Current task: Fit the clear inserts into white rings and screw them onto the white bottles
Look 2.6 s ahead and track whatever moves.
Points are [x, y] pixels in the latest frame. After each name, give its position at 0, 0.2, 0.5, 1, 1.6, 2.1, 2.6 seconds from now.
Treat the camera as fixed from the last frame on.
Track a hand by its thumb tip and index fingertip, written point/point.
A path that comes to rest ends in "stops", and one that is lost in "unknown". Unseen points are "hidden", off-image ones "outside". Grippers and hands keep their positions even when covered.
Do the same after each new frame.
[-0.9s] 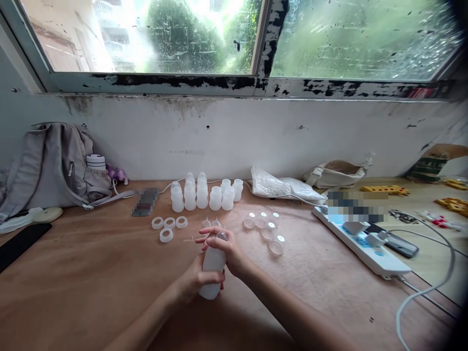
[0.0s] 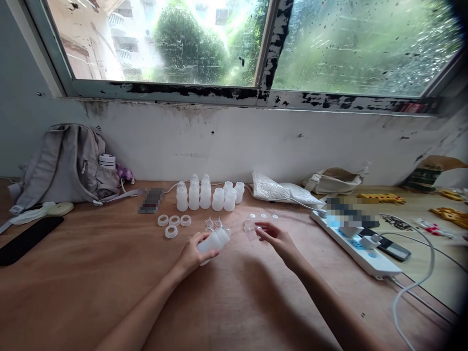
white bottle with ring and teat: [212, 244] [211, 242] [209, 241] [210, 247] [209, 247] [228, 190] [217, 183]
clear bottle cap: [250, 229] [241, 227] [232, 233] [230, 240] [229, 241] [249, 189] [222, 169]
left hand: [218, 251]/[215, 237] [215, 247]/[211, 236] [212, 243]/[210, 235] [214, 249]/[210, 241] [214, 249]/[209, 241] [196, 228]/[194, 219] [194, 233]/[198, 230]
right hand: [257, 230]/[254, 226] [249, 222]/[245, 218] [238, 230]/[235, 226] [235, 237]/[233, 234] [234, 240]/[232, 237] [252, 191]/[255, 182] [221, 171]/[222, 165]

